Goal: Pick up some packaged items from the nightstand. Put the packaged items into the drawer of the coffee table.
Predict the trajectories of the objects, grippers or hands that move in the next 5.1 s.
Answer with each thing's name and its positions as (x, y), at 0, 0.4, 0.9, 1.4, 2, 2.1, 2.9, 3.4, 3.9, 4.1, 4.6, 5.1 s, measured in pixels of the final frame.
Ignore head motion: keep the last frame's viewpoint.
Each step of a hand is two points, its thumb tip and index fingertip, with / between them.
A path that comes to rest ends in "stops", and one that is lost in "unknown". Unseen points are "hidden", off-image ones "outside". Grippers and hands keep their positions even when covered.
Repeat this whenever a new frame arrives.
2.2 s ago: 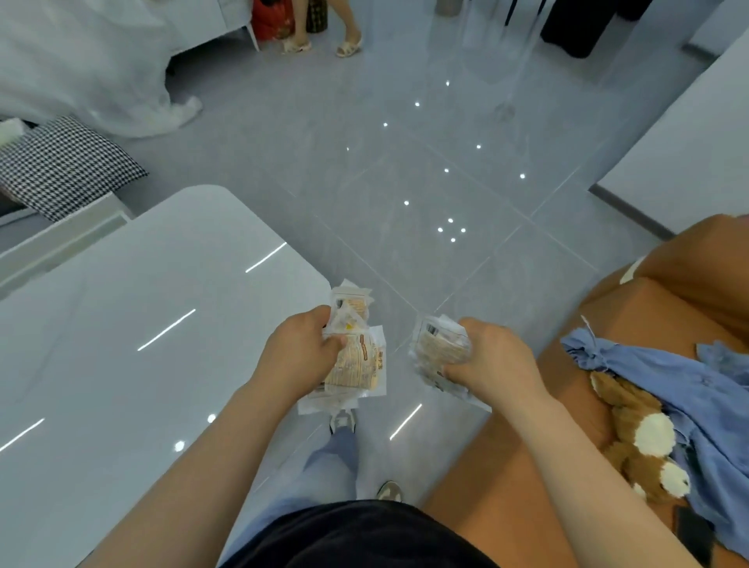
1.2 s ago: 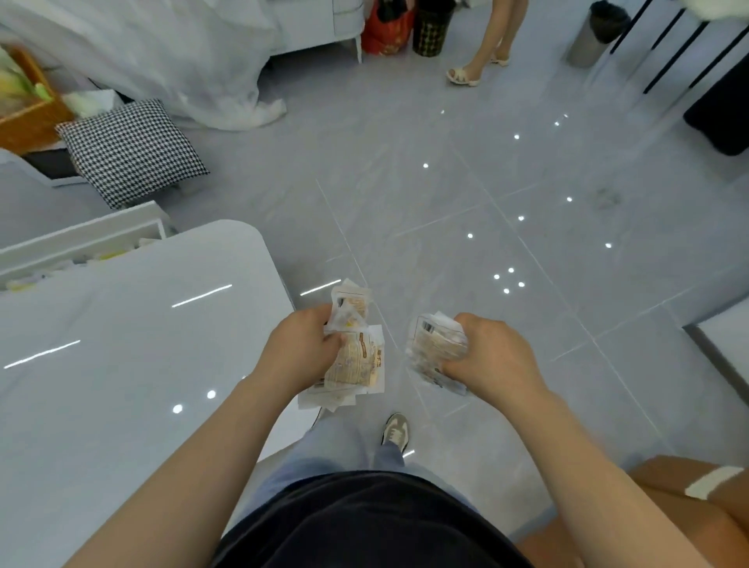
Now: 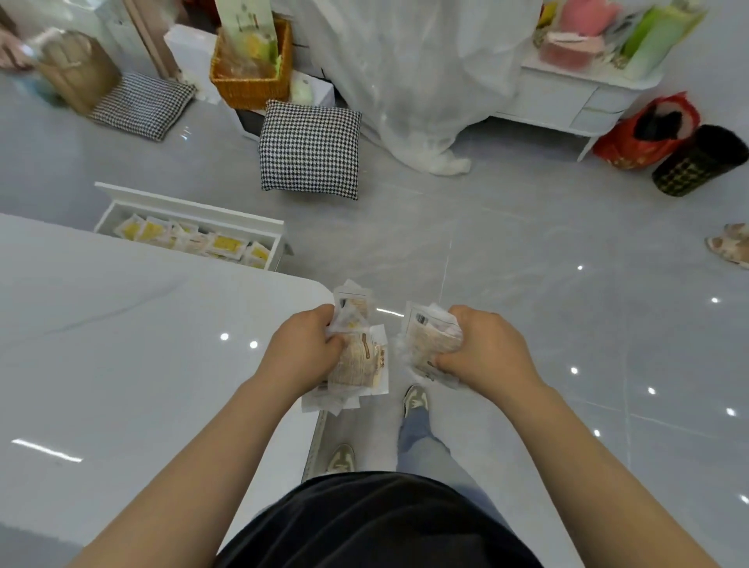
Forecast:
bunch of white and beige snack packets: (352, 350) (373, 268) (336, 182) (307, 116) (267, 93) (252, 95) (158, 106) (147, 118) (156, 149) (150, 158) (152, 201) (166, 226)
bunch of translucent beige snack packets: (428, 340) (444, 229) (387, 137) (345, 61) (277, 33) (257, 33) (121, 49) (90, 83) (88, 126) (81, 146) (103, 196) (137, 222)
left hand: (340, 329)/(334, 334) (364, 245)/(363, 245) (321, 157)/(317, 152) (292, 85)/(289, 89) (248, 64)/(245, 77) (231, 66)/(226, 79) (130, 90)/(134, 98) (126, 108)/(131, 108) (142, 143)/(139, 140) (137, 154)/(133, 146) (140, 198)/(143, 200) (159, 226)/(162, 225)
right hand: (446, 351)/(450, 337) (459, 230)/(458, 219) (400, 134)/(401, 125) (355, 56)/(352, 46) (283, 25)/(276, 23) (260, 25)/(255, 24) (124, 38)/(116, 36) (86, 69)/(77, 74) (82, 116)/(73, 119) (72, 136)/(68, 146) (96, 188)/(92, 194) (131, 215)/(127, 226)

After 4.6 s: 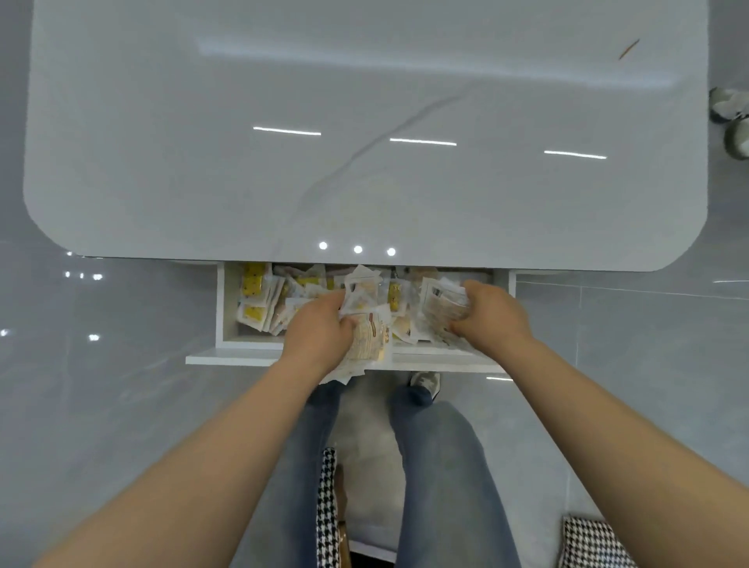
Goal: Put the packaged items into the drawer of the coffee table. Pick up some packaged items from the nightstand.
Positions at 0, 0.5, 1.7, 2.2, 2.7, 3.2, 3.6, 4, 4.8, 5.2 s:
bunch of white and beige snack packets: (364, 327) (385, 316) (400, 313) (400, 313) (400, 313) hidden hidden hidden hidden hidden
bunch of translucent beige snack packets: (441, 309) (433, 311) (451, 322) (451, 322) (451, 322) hidden hidden hidden hidden hidden
left hand: (351, 310)/(350, 310) (376, 303)/(371, 306) (395, 331)/(384, 308) (264, 420)/(260, 360) outside unknown
right hand: (456, 319)/(457, 306) (442, 317)/(445, 301) (487, 336)/(478, 309) (428, 379)/(394, 296) outside unknown

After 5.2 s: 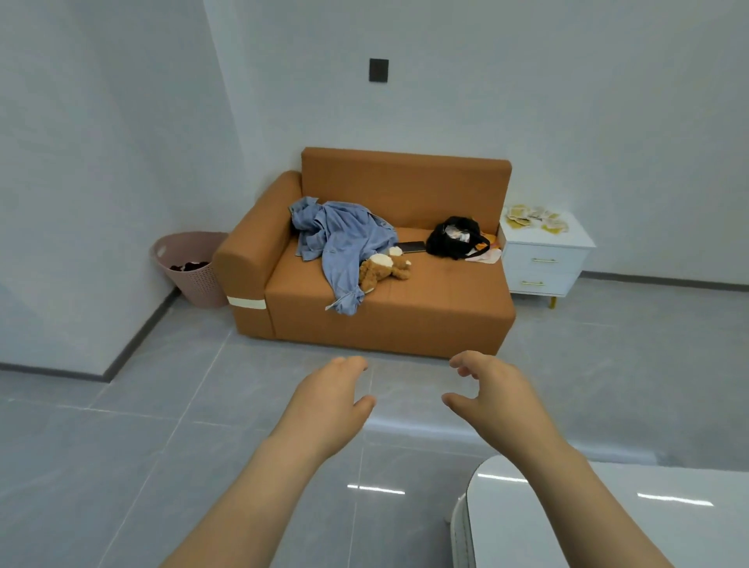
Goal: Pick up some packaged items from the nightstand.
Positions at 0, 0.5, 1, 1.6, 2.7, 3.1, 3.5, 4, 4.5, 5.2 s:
left hand: (375, 387)/(368, 355) (425, 271)/(420, 253) (459, 211)/(460, 201) (536, 184)/(533, 176) (575, 159)/(570, 156) (596, 154)/(588, 151) (587, 154)/(578, 152) (560, 163)/(552, 164) (545, 187)/(534, 190) (532, 212)/(506, 211)
right hand: (443, 391)/(449, 356) (474, 276)/(482, 258) (498, 221)/(508, 211) (567, 190)/(572, 183) (598, 160)/(599, 156) (619, 155)/(615, 152) (613, 160)/(609, 157) (592, 167)/(591, 166) (578, 185)/(577, 185) (556, 220)/(562, 217)

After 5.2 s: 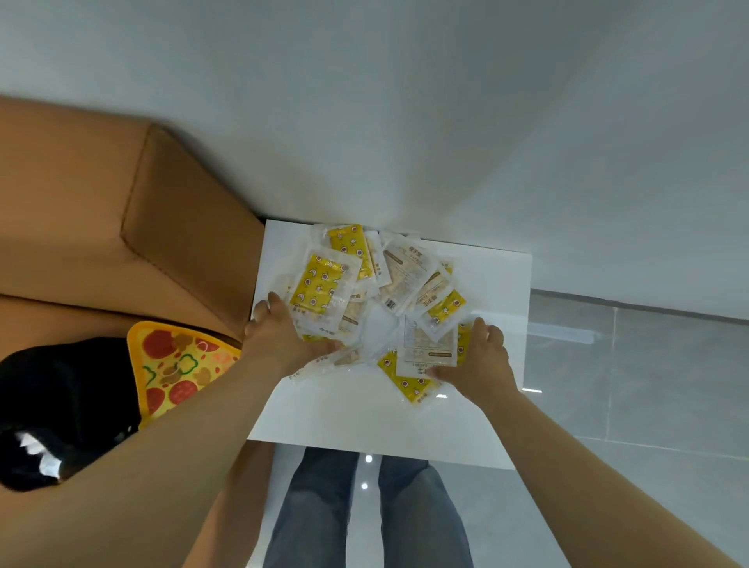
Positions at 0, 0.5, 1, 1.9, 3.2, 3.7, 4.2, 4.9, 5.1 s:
larger bunch of yellow and white snack packets: (323, 333) (330, 328) (330, 341) (306, 387) outside outside outside hidden hidden
smaller bunch of yellow and white snack packets: (429, 345) (421, 345) (426, 348) (458, 357) outside outside outside hidden hidden
left hand: (341, 342)/(271, 291) (346, 333)/(277, 298) (340, 339)/(294, 326) (313, 401)/(296, 388) outside outside outside unknown
right hand: (425, 370)/(470, 324) (401, 373)/(458, 322) (403, 380)/(444, 353) (450, 392)/(461, 376) outside outside outside unknown

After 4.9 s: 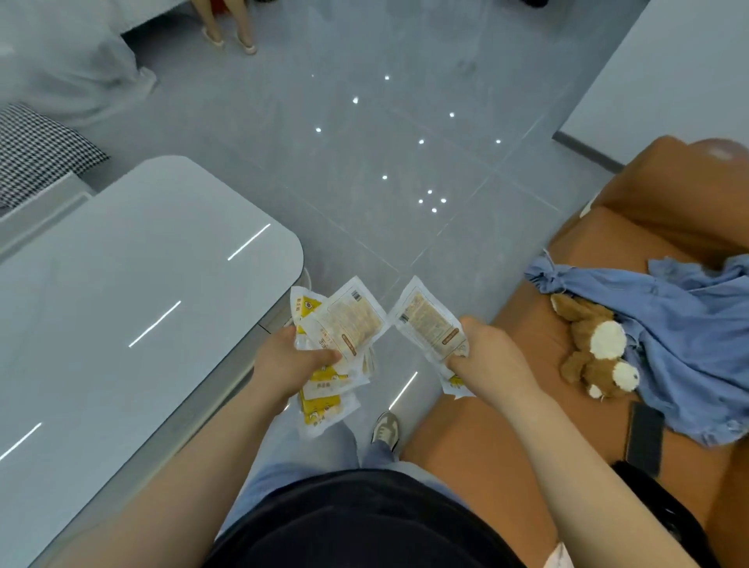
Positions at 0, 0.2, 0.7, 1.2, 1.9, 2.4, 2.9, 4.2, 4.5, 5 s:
larger bunch of yellow and white snack packets: (335, 349) (331, 311) (290, 190) (273, 116) (241, 64) (170, 31) (110, 7) outside outside outside
smaller bunch of yellow and white snack packets: (429, 326) (419, 287) (362, 176) (332, 102) (274, 41) (197, 10) outside outside outside outside
left hand: (337, 354)/(326, 334) (334, 310)/(320, 296) (289, 184)/(279, 177) (275, 107)/(263, 107) (241, 52)/(228, 62) (169, 21)/(157, 29) outside/(96, 8) outside outside outside
right hand: (459, 354)/(455, 339) (447, 305)/(442, 291) (380, 178)/(375, 169) (350, 89)/(345, 87) (287, 17)/(283, 18) outside outside outside outside outside

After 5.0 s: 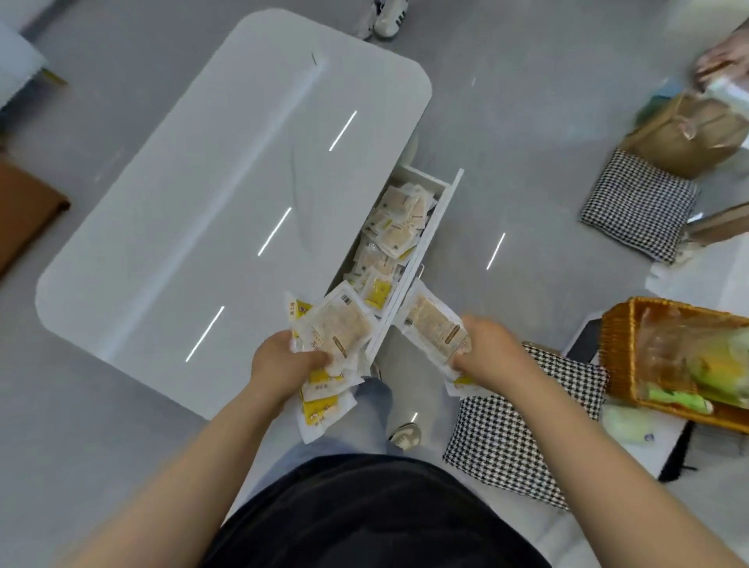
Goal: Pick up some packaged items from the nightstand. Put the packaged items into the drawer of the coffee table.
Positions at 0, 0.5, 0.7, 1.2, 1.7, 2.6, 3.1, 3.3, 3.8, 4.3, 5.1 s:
larger bunch of yellow and white snack packets: (329, 354) (322, 304) (330, 293) (358, 299) (360, 306) (355, 305) (355, 307) (355, 307) (355, 307) (355, 307) hidden
smaller bunch of yellow and white snack packets: (434, 328) (409, 256) (403, 236) (399, 223) (373, 250) (371, 278) (373, 279) (373, 279) (373, 279) (373, 279) hidden
left hand: (329, 354)/(322, 340) (317, 301)/(307, 293) (324, 287)/(315, 280) (360, 292)/(347, 297) (359, 301)/(346, 307) (364, 299)/(345, 309) (363, 302)/(349, 305) (365, 303)/(348, 305) (358, 319)/(324, 329) outside outside
right hand: (456, 356)/(451, 338) (431, 270)/(424, 260) (431, 242)/(422, 235) (417, 213)/(409, 213) (386, 241)/(378, 242) (387, 263)/(366, 253) (387, 256)/(369, 256) (388, 244)/(370, 249) (355, 246)/(323, 254) (187, 488)/(133, 506) outside

